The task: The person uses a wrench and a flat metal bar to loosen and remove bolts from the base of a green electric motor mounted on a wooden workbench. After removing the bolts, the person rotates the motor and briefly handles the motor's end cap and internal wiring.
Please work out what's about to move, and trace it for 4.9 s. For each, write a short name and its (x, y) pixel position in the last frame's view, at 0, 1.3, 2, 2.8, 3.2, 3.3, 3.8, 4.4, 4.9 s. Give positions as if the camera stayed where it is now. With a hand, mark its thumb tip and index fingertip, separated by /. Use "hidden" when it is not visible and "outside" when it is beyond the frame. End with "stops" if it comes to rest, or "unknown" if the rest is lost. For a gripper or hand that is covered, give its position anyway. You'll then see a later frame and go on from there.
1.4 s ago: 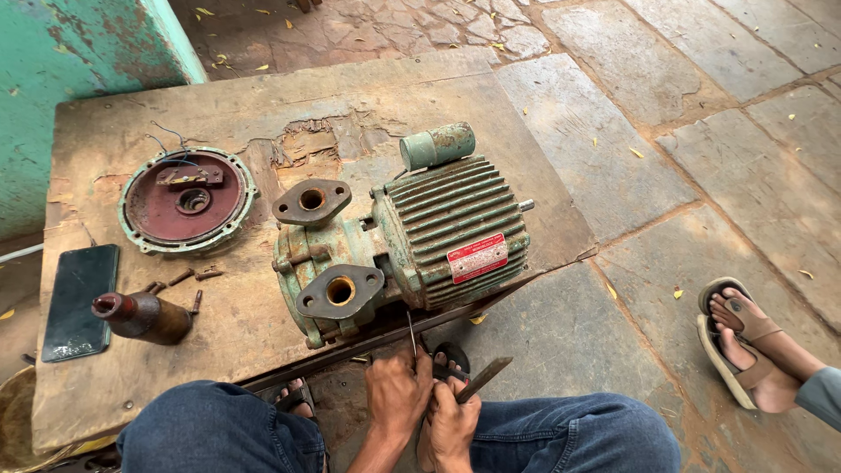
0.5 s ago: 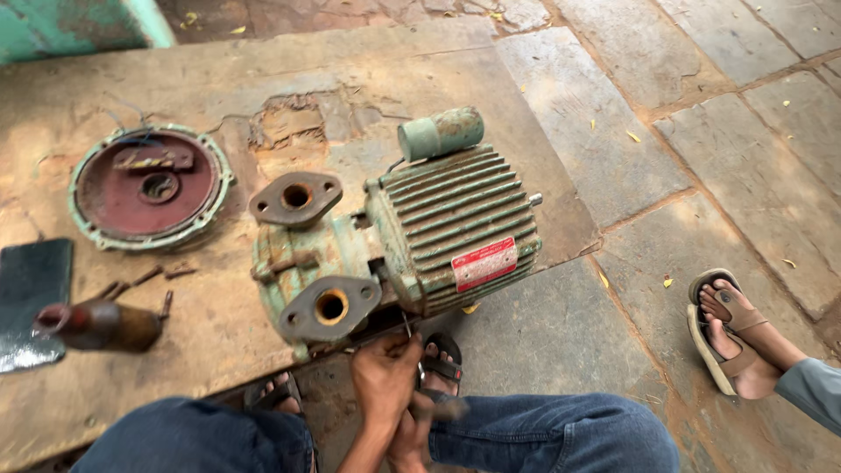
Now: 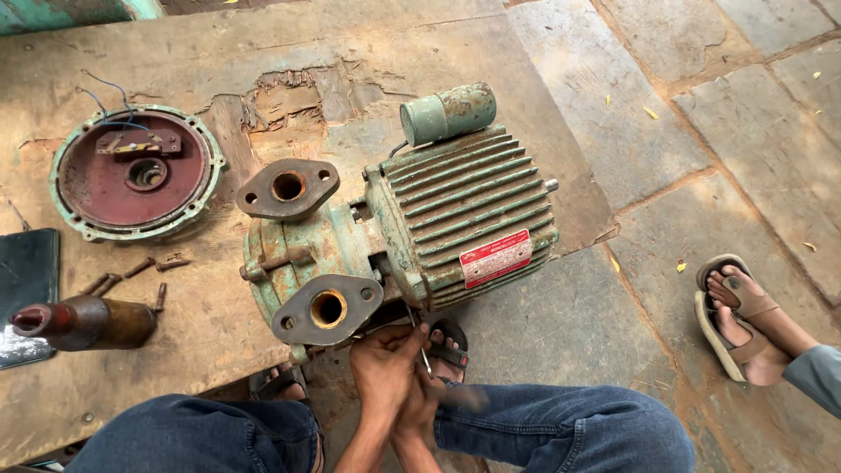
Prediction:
silver open-end wrench: (420, 344) (421, 350) (420, 337) (412, 326) (390, 324) (383, 343) (380, 339) (287, 368) (345, 122)
flat metal bar: (457, 395) (448, 368) (477, 353) (473, 355) (490, 346) (468, 360) (422, 396) (521, 355) (515, 113)
left hand: (421, 330)/(420, 333) (420, 321)/(417, 323) (428, 323)/(430, 331) (423, 315)/(419, 344) (396, 333)/(394, 355) (386, 343)/(381, 358) (390, 359)/(382, 376) (280, 366)/(297, 352) (330, 30)/(341, 77)
right hand: (401, 369)/(399, 357) (477, 356)/(487, 351) (456, 348)/(464, 351) (452, 331)/(450, 363) (463, 341)/(456, 368) (478, 360)/(447, 374) (417, 378)/(399, 394) (518, 369)/(484, 372) (501, 130)/(473, 151)

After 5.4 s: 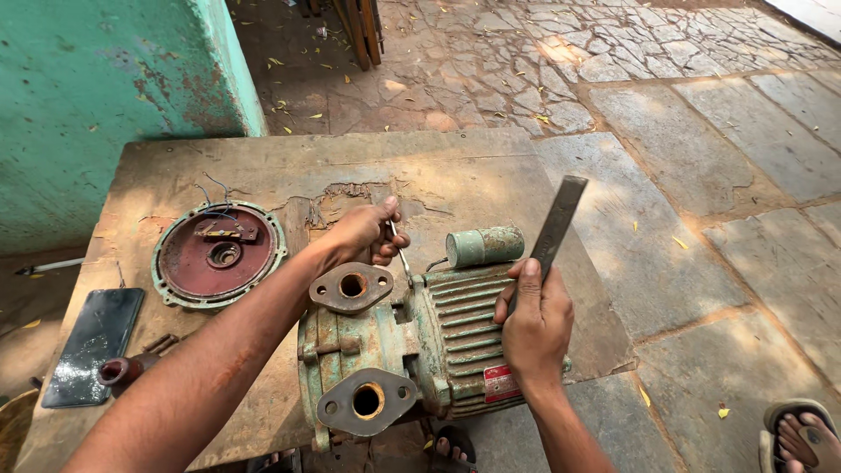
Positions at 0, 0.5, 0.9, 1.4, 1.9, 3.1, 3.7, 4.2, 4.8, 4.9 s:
silver open-end wrench: (399, 250) (405, 257) (408, 276) hidden hidden (415, 244) (414, 242) (414, 244) (413, 280) hidden
flat metal bar: (545, 243) (546, 234) (546, 241) (560, 244) (558, 246) (482, 216) (440, 189) (437, 214) (487, 246) (487, 244)
left hand: (392, 197)/(399, 221) (406, 212)/(405, 229) (413, 240)/(413, 259) (423, 214)/(424, 228) (529, 191)/(507, 203) (429, 241)/(428, 248) (423, 244)/(421, 252) (421, 252)/(414, 259) (421, 196)/(415, 227) (419, 206)/(414, 231)
right hand: (534, 261)/(510, 276) (529, 254)/(504, 273) (533, 259)/(510, 279) (543, 262)/(514, 274) (540, 263)/(515, 279) (487, 241)/(492, 209) (455, 218)/(454, 180) (450, 240)/(445, 216) (492, 271)/(500, 249) (494, 271)/(500, 249)

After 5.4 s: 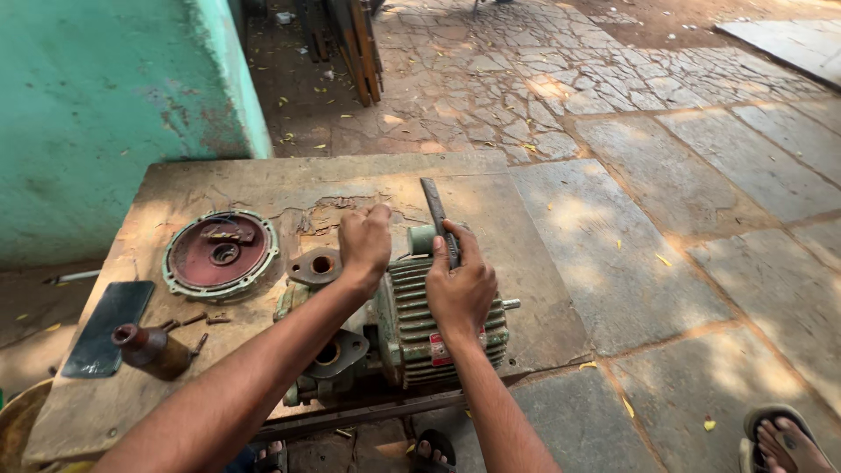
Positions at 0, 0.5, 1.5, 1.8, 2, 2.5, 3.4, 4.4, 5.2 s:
green electric pump motor: (399, 318) (399, 318) (395, 318) (396, 314) (393, 317) (365, 305) (338, 287) stops
flat metal bar: (439, 221) (441, 223) (516, 230) (501, 220) (506, 222) (492, 309) (225, 351) (235, 345) (235, 340)
left hand: (381, 209)/(378, 235) (374, 203)/(379, 228) (304, 332)/(303, 337) (311, 327)/(308, 343) (311, 333)/(298, 354) (281, 211)/(270, 222) (237, 295)/(253, 312) (246, 294)/(249, 322) (246, 289)/(253, 314)
right hand: (441, 241)/(449, 225) (443, 242)/(454, 225) (505, 240)/(491, 248) (501, 233)/(488, 252) (503, 238)/(489, 254) (471, 314)/(462, 307) (430, 370)/(434, 376) (459, 388)/(454, 429) (413, 359)/(415, 357)

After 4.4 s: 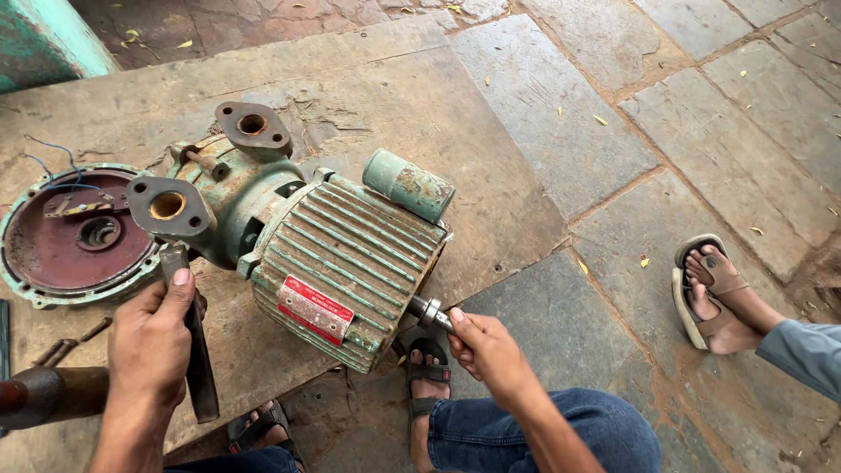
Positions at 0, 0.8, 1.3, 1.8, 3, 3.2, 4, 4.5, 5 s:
flat metal bar: (192, 335) (201, 341) (205, 338) (206, 339) (172, 317) (169, 312) (292, 428) stops
left hand: (183, 274)/(200, 305) (180, 268)/(201, 294) (179, 267)/(200, 296) (180, 266)/(201, 297) (214, 289)/(184, 304) (211, 288)/(181, 285) (190, 289)/(150, 277) (213, 283)/(173, 263) (210, 284)/(172, 262)
right hand: (455, 309)/(457, 347) (406, 296)/(403, 291) (403, 302)/(409, 298) (408, 309)/(409, 292) (470, 285)/(456, 300) (476, 272)/(461, 290) (407, 370)/(440, 307) (414, 379)/(424, 316) (414, 381)/(427, 313)

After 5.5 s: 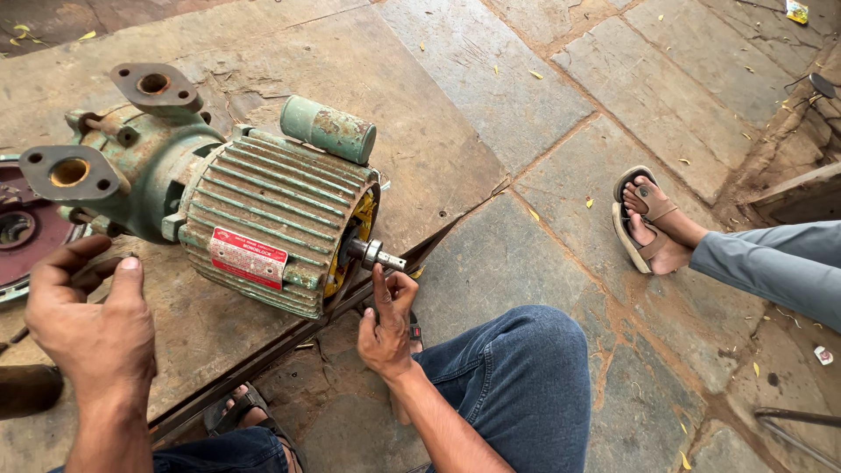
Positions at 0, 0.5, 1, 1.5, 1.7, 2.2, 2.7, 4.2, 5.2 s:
green electric pump motor: (231, 201) (231, 201) (231, 201) (231, 201) (231, 201) (231, 201) (231, 201) (237, 216) (292, 168)
left hand: (132, 262)/(98, 245) (137, 259)/(112, 244) (140, 257)/(113, 242) (132, 257)/(105, 244) (130, 257)/(100, 243) (137, 257)/(111, 240) (125, 252)/(100, 238) (112, 195)/(129, 187) (214, 189)/(206, 182)
right hand: (373, 314)/(378, 267) (377, 322)/(375, 268) (372, 328)/(372, 260) (396, 317)/(409, 254) (384, 313)/(388, 259) (373, 325)/(377, 266) (378, 328)/(363, 277) (247, 292)/(287, 247) (376, 186)/(395, 140)

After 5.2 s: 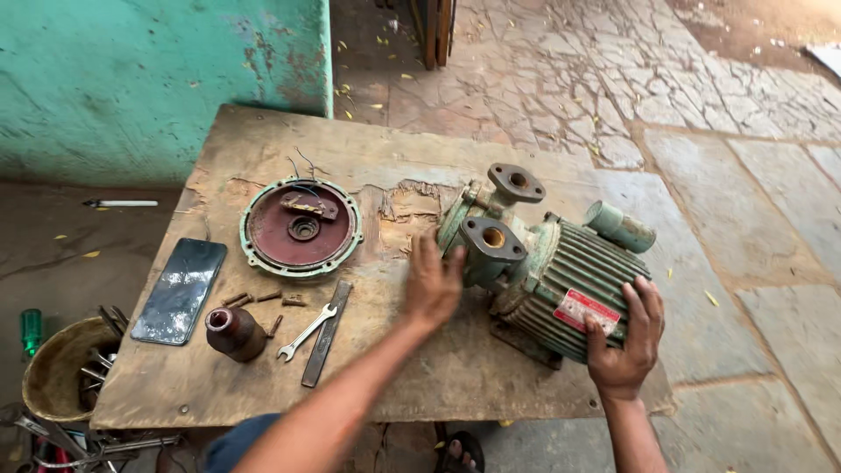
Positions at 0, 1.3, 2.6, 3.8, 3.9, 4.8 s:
green electric pump motor: (541, 269) (539, 288) stops
round maroon and green end cap with wires: (301, 227) (417, 374) (404, 391) stops
left hand: (455, 248)/(440, 238) (402, 430)/(423, 404) (464, 430)/(466, 419) (467, 418)/(465, 416) (465, 420)/(464, 416) (453, 465)/(448, 455)
right hand: (589, 314)/(627, 289) (528, 387)/(530, 372) (499, 427)/(500, 404) (497, 424)/(507, 412) (504, 438)/(510, 428) (493, 417)/(496, 412)

